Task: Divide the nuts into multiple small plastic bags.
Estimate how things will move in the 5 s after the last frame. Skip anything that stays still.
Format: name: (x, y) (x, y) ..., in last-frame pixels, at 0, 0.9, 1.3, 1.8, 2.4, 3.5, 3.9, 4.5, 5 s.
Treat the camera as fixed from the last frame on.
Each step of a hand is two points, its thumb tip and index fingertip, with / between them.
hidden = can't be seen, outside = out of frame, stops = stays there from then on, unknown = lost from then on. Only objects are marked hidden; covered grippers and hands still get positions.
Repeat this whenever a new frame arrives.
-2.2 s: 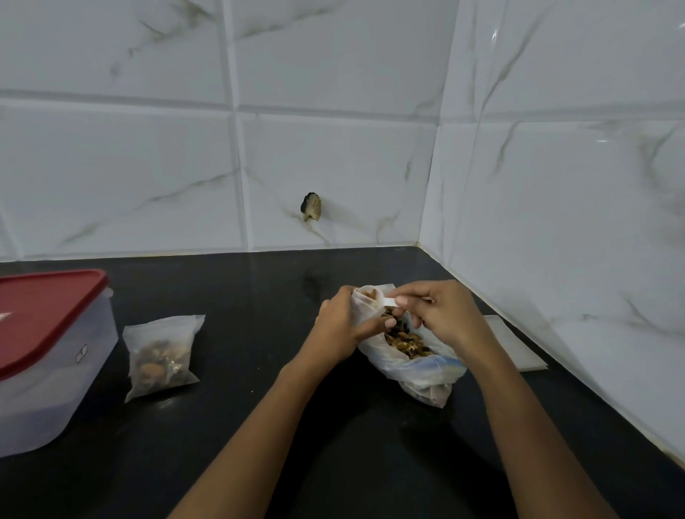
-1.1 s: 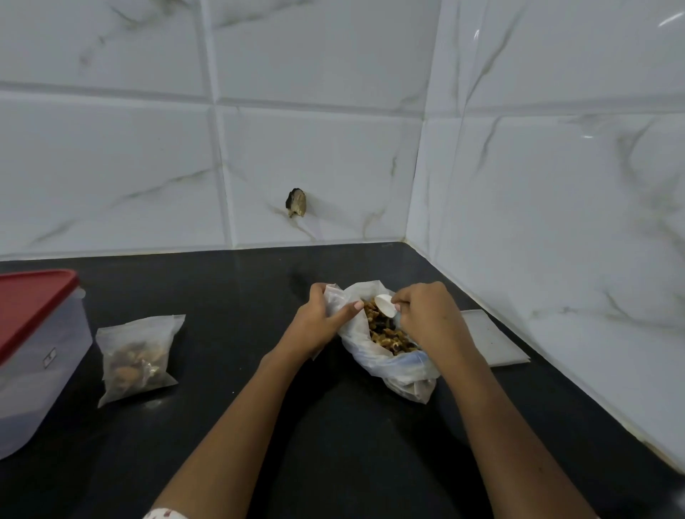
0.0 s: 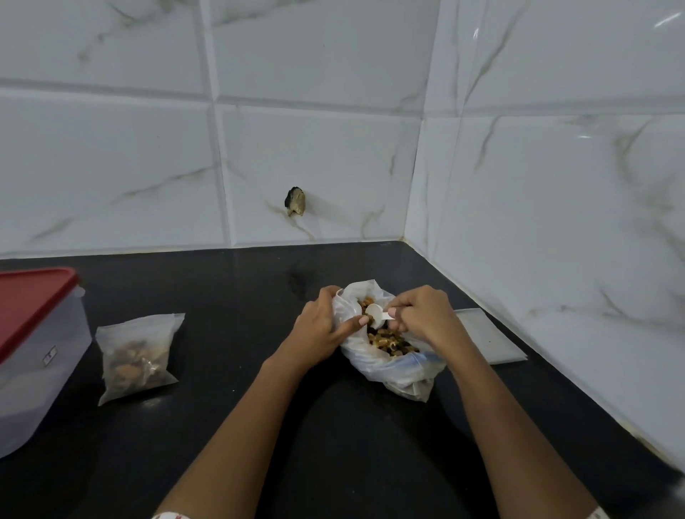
small white plastic spoon: (382, 316) (396, 310) (404, 282) (368, 285) (390, 326) (403, 324) (412, 298) (369, 303) (391, 311)
small clear zip bag: (345, 308) (341, 297) (356, 288) (354, 300) (340, 315) (344, 301) (362, 306) (354, 309) (348, 306)
left hand: (372, 316)/(344, 292) (361, 299)/(344, 272) (380, 298)/(353, 258) (378, 303)/(362, 279) (357, 327)/(342, 298) (362, 302)/(342, 275) (382, 316)/(355, 284) (382, 316)/(362, 298) (378, 312)/(356, 286)
right hand: (392, 308)/(383, 306) (411, 312)/(394, 310) (418, 285)/(404, 282) (402, 297)/(376, 291) (401, 342)/(397, 321) (412, 327)/(401, 325) (425, 302)/(412, 302) (385, 297)/(365, 291) (408, 306)/(397, 300)

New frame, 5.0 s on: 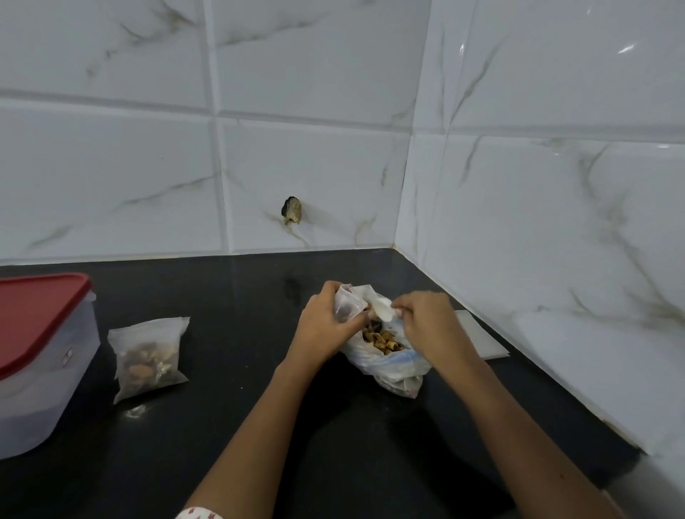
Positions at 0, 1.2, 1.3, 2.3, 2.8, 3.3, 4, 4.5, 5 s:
small white plastic spoon: (387, 311) (384, 334) stops
small clear zip bag: (348, 307) (236, 343) (239, 341) (228, 346) (222, 350) (197, 355) (182, 357) (149, 367) (149, 367)
small clear zip bag: (481, 336) (481, 336) (481, 336) (481, 336) (481, 336) (481, 336) (481, 336) (481, 336) (458, 320)
left hand: (376, 313)/(355, 289) (204, 304)/(209, 312) (210, 302)/(208, 311) (207, 314)/(213, 313) (191, 316)/(197, 317) (152, 323)/(150, 327) (129, 326)/(101, 307) (401, 305)/(391, 295) (468, 342)/(440, 306)
right hand: (403, 307)/(391, 302) (236, 308)/(243, 286) (241, 306)/(247, 284) (237, 315)/(232, 319) (233, 316)/(231, 323) (211, 321)/(204, 327) (195, 321)/(187, 328) (411, 272)/(396, 268) (481, 327)/(470, 312)

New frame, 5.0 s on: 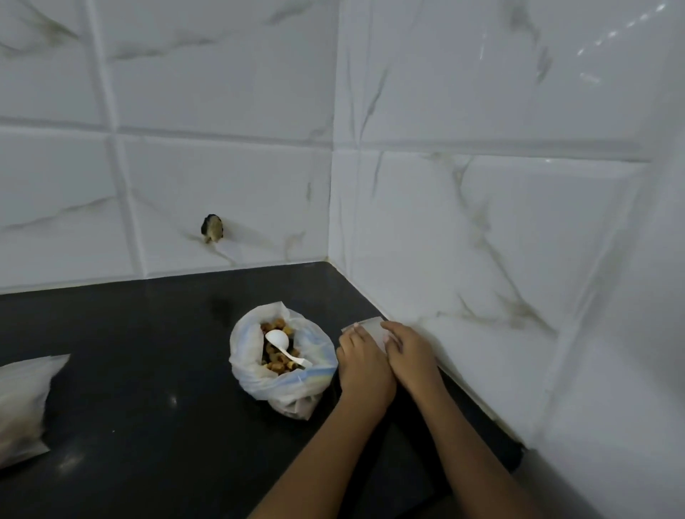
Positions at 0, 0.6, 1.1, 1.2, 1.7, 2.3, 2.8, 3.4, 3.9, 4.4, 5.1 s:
small white plastic spoon: (285, 348) (285, 348) (285, 348) (285, 348) (285, 348) (285, 348) (285, 348) (285, 348) (285, 348) (280, 346) (287, 334)
small clear zip bag: (370, 331) (381, 327) (297, 325) (299, 320) (302, 315) (308, 326) (317, 328) (305, 299) (296, 312) (250, 339) (249, 351)
left hand: (378, 353)/(351, 318) (374, 319)/(359, 294) (271, 327)/(276, 313) (265, 326)/(276, 306) (265, 314)/(264, 311) (264, 336)/(269, 308) (298, 323)/(285, 301) (285, 313)/(273, 259) (298, 320)/(282, 281) (261, 343)/(250, 316) (256, 341)/(243, 324)
right hand: (389, 336)/(381, 321) (396, 320)/(388, 302) (302, 332)/(293, 303) (296, 335)/(294, 300) (302, 326)/(297, 291) (303, 298)/(303, 277) (313, 293)/(311, 293) (296, 290)/(299, 292) (291, 284)/(275, 295) (277, 345)/(283, 345) (287, 329)/(293, 327)

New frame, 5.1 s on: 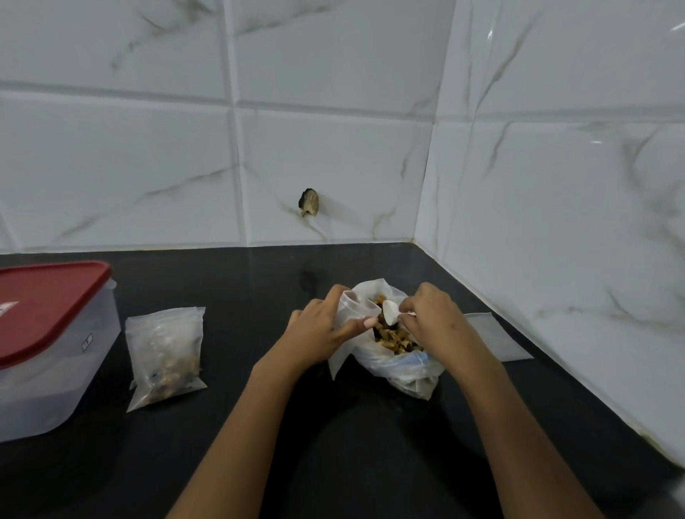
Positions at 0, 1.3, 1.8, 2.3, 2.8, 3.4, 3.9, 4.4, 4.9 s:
small white plastic spoon: (396, 312) (405, 301) (366, 292) (374, 279) (392, 301) (389, 317) (406, 309) (383, 287) (368, 285)
small clear zip bag: (347, 324) (343, 311) (343, 313) (344, 312) (345, 319) (347, 319) (344, 312) stops
left hand: (375, 315)/(356, 298) (373, 308)/(344, 275) (377, 314)/(350, 285) (375, 309)/(347, 280) (362, 323)/(346, 295) (366, 323)/(353, 298) (373, 312)/(343, 285) (378, 318)/(352, 286) (376, 313)/(347, 284)
right hand: (400, 307)/(401, 306) (429, 303)/(418, 305) (388, 292)/(376, 288) (398, 287)/(388, 275) (406, 304)/(395, 298) (398, 311)/(390, 311) (425, 309)/(414, 308) (406, 288)/(393, 283) (404, 294)/(383, 286)

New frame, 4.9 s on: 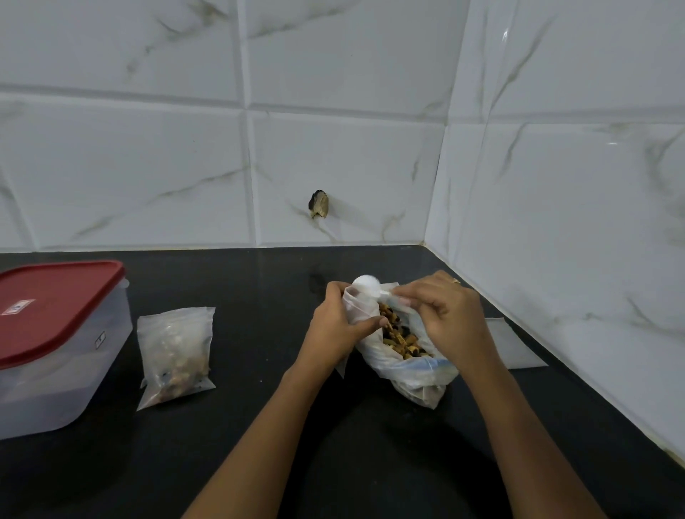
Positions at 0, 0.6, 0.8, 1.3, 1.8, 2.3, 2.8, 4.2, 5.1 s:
small white plastic spoon: (378, 288) (392, 322) (397, 327) (412, 314) (391, 293) (369, 294) (390, 317) (399, 328) (399, 328)
small clear zip bag: (358, 315) (355, 319) (352, 320) (354, 314) (361, 315) (355, 313) (340, 310) (285, 320) (271, 322)
left hand: (386, 316)/(356, 286) (365, 327)/(349, 296) (365, 323)/(347, 296) (381, 313)/(350, 289) (389, 318)/(360, 289) (384, 311)/(354, 287) (371, 304)/(332, 278) (272, 292)/(276, 295) (234, 289)/(249, 295)
right hand: (415, 297)/(393, 289) (407, 314)/(391, 313) (410, 317)/(400, 318) (433, 312)/(421, 312) (414, 292)/(401, 288) (412, 298)/(384, 295) (399, 309)/(396, 323) (296, 292)/(291, 292) (278, 296)/(280, 302)

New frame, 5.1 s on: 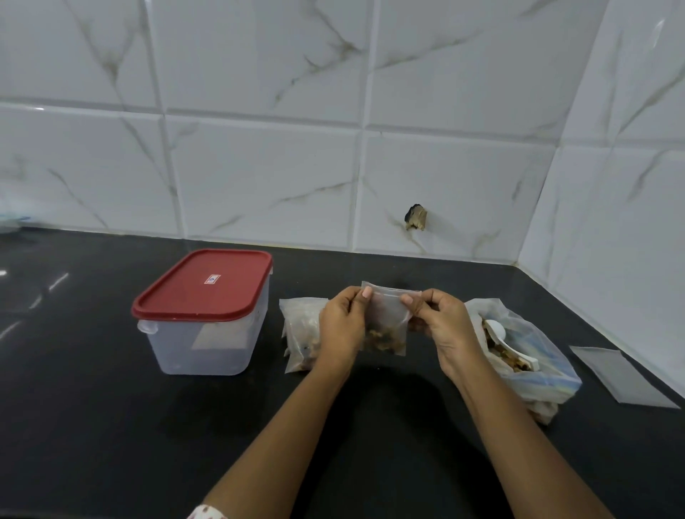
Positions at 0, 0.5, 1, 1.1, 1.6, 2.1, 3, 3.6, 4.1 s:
small clear zip bag: (385, 319) (327, 341) (318, 335) (319, 333) (321, 332) (299, 335) stops
small clear zip bag: (623, 377) (623, 377) (623, 377) (623, 377) (623, 377) (623, 377) (623, 377) (616, 366) (549, 309)
left hand: (366, 285)/(378, 292) (292, 305)/(293, 310) (293, 296)/(297, 295) (295, 294)/(296, 290) (296, 295)/(288, 291) (368, 288)/(348, 251) (611, 365)/(591, 317) (612, 358)/(610, 329) (534, 287)/(544, 258)
right hand: (401, 296)/(403, 301) (336, 306)/(336, 314) (332, 303)/(329, 310) (332, 302)/(330, 307) (333, 294)/(337, 292) (410, 286)/(419, 260) (646, 345)/(642, 327) (646, 376)/(632, 350) (567, 283)/(564, 280)

